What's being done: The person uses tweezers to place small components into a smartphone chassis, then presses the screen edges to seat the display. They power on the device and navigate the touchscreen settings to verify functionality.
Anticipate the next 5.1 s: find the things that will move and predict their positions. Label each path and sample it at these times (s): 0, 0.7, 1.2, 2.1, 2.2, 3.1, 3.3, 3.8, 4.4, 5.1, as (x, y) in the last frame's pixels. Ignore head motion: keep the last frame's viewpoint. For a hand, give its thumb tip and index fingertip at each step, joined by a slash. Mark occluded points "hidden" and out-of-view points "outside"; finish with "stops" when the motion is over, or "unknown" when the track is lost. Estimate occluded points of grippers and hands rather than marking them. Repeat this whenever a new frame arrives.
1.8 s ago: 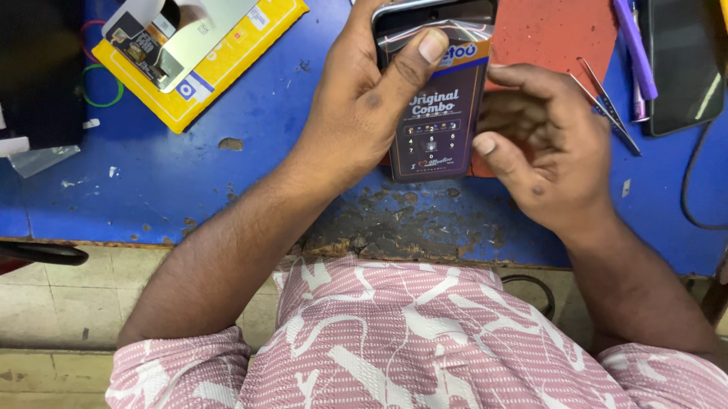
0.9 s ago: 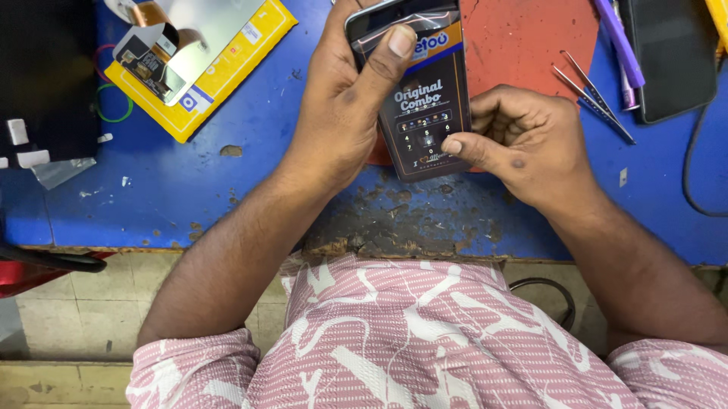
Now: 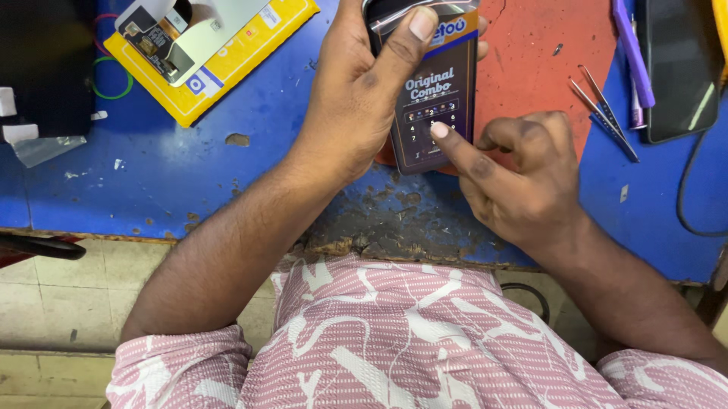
smartphone with printed screen film: (430, 80) (432, 81) (440, 70) (464, 59) stops
left hand: (424, 14)/outside (425, 18)/outside outside/(456, 0) (481, 1)/outside outside outside/(473, 32) outside/(477, 29) outside/(490, 19) outside/(493, 11) (484, 2)/outside
right hand: (464, 153)/(436, 131) (465, 154)/(440, 133) (525, 116)/(507, 105) (509, 137)/(480, 122) (502, 142)/(477, 127) (477, 152)/(448, 129) (492, 140)/(463, 121) (467, 157)/(440, 127) (510, 128)/(475, 106) (504, 118)/(471, 93)

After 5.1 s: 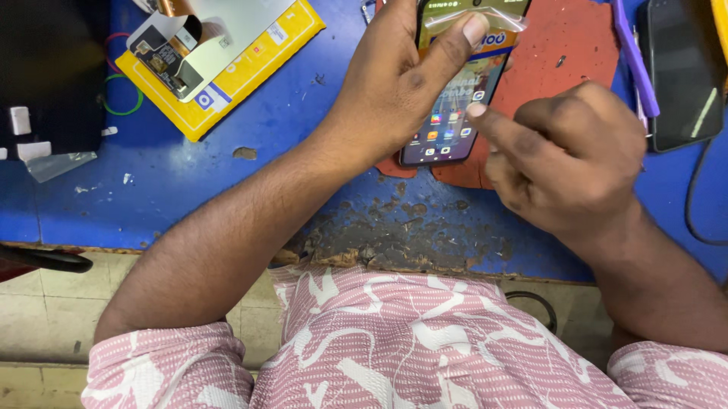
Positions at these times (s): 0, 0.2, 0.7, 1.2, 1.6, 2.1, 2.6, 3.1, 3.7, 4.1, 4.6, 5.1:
left hand: (481, 25)/(477, 15) (479, 21)/(473, 19) (486, 33)/(472, 6) (476, 56)/outside (477, 71)/(474, 3) (446, 92)/outside (444, 92)/outside (450, 10)/(482, 5) (436, 11)/(479, 25) (439, 13)/(485, 28) (431, 15)/(482, 33) (429, 18)/(483, 32)
right hand: (503, 134)/(470, 111) (459, 155)/(436, 133) (473, 112)/(461, 61) (484, 105)/(475, 60) (489, 104)/(488, 54) (462, 118)/(455, 42) (552, 94)/(553, 36) (515, 156)/(490, 143) (514, 154)/(486, 145) (582, 124)/(554, 102) (493, 169)/(466, 151) (510, 134)/(469, 111)

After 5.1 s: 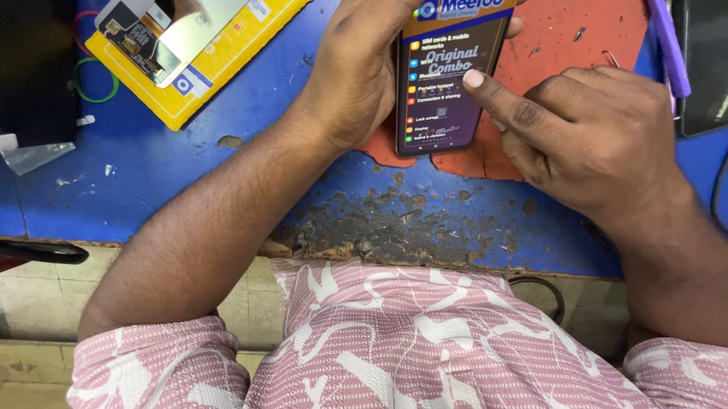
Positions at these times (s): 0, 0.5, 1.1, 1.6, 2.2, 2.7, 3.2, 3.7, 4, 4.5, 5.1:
left hand: outside outside outside outside outside outside/(478, 0) outside/(476, 2) outside/(473, 4) stops
right hand: (515, 109)/(467, 83) (512, 128)/(471, 109) (512, 137)/(468, 116) (514, 137)/(470, 117) (503, 144)/(466, 124) (501, 136)/(463, 113) (504, 104)/(486, 64) (516, 108)/(484, 76) (493, 144)/(465, 127) (514, 108)/(475, 81) (513, 124)/(477, 111)

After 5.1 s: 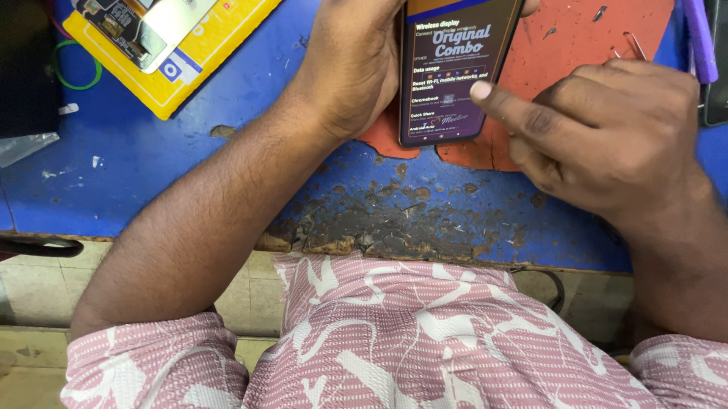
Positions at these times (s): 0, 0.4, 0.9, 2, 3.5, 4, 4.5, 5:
right hand: (522, 112)/(483, 98) (504, 131)/(479, 118) (503, 131)/(477, 116) (495, 153)/(469, 141) (528, 114)/(478, 87) (531, 100)/(483, 79) (501, 164)/(461, 156) (503, 173)/(463, 155)

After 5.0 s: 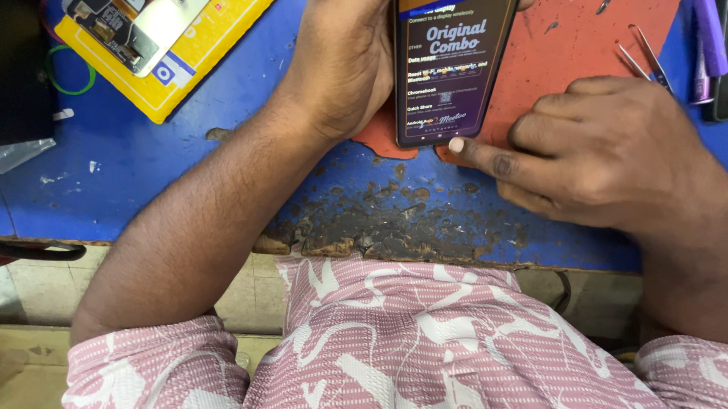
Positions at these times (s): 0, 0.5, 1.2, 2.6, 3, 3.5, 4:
right hand: (506, 170)/(463, 152) (505, 170)/(457, 153) (505, 128)/(469, 100) (497, 145)/(473, 117) (496, 150)/(479, 132) (489, 150)/(468, 111) (502, 135)/(469, 107)

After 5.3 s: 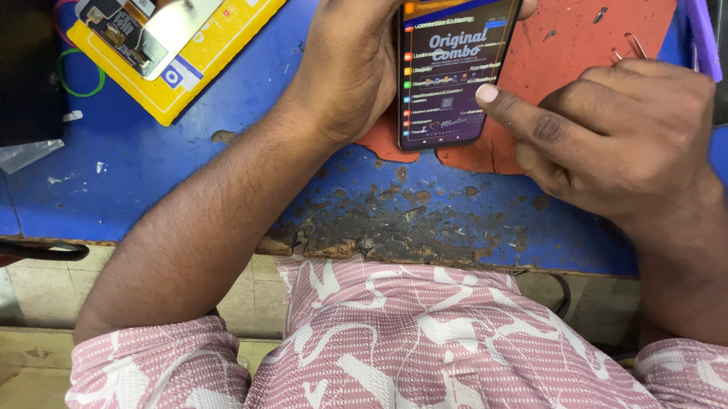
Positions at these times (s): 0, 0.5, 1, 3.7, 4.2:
right hand: (532, 117)/(490, 105) (506, 140)/(478, 112) (519, 104)/(498, 63) (498, 167)/(474, 148) (496, 166)/(479, 147)

